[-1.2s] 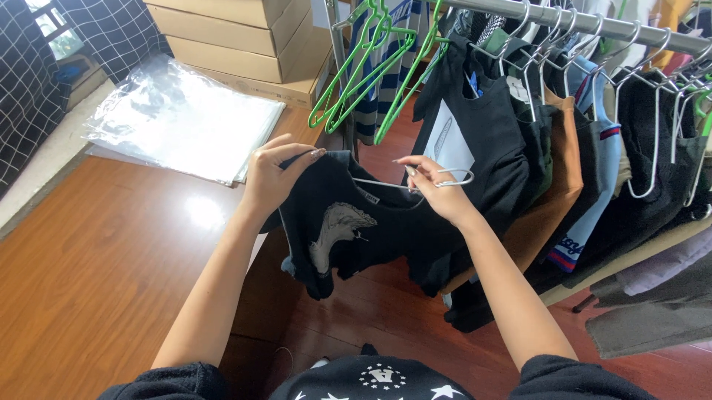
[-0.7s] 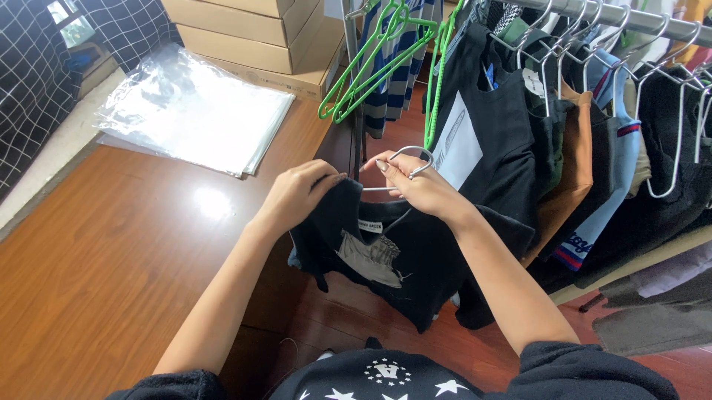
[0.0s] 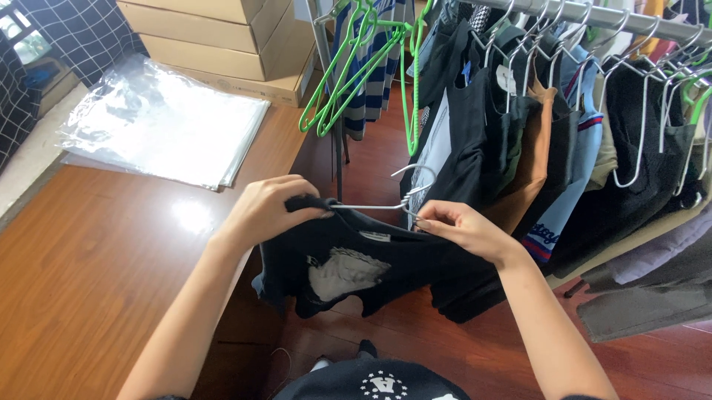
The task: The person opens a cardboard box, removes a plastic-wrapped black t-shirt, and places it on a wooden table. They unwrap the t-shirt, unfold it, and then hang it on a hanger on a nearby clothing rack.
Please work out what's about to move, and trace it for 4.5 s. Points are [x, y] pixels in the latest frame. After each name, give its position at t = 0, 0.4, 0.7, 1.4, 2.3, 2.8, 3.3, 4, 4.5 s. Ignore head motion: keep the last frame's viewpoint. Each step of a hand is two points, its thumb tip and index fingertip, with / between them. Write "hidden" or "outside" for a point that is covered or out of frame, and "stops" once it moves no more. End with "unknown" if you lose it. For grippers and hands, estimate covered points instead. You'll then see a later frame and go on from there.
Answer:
black t-shirt with gray print: [373, 264] [405, 280] [419, 278] [430, 265] [422, 159] [422, 170] [424, 175] [413, 184] [413, 184]
white wire hanger: [405, 203] [425, 221] [433, 220] [456, 174] [474, 34] [462, 46] [464, 45] [461, 39] [461, 39]
green plastic hanger: [415, 80] [415, 80] [415, 80] [415, 80] [415, 80] [415, 80] [415, 80] [415, 74] [393, 57]
left hand: [324, 210]/[316, 202] [344, 216]/[343, 214] [368, 210]/[375, 207] [391, 172]/[393, 148] [367, 138]/[382, 121] [356, 142]/[369, 132] [337, 166]/[350, 154] [235, 224]/[243, 207] [161, 266]/[173, 250]
right hand: [415, 222]/[413, 230] [438, 239]/[432, 246] [446, 238]/[436, 244] [453, 208]/[441, 195] [466, 44]/[463, 37] [454, 62]/[451, 59] [458, 66]/[468, 51] [412, 73]/[414, 64] [388, 68]/[401, 41]

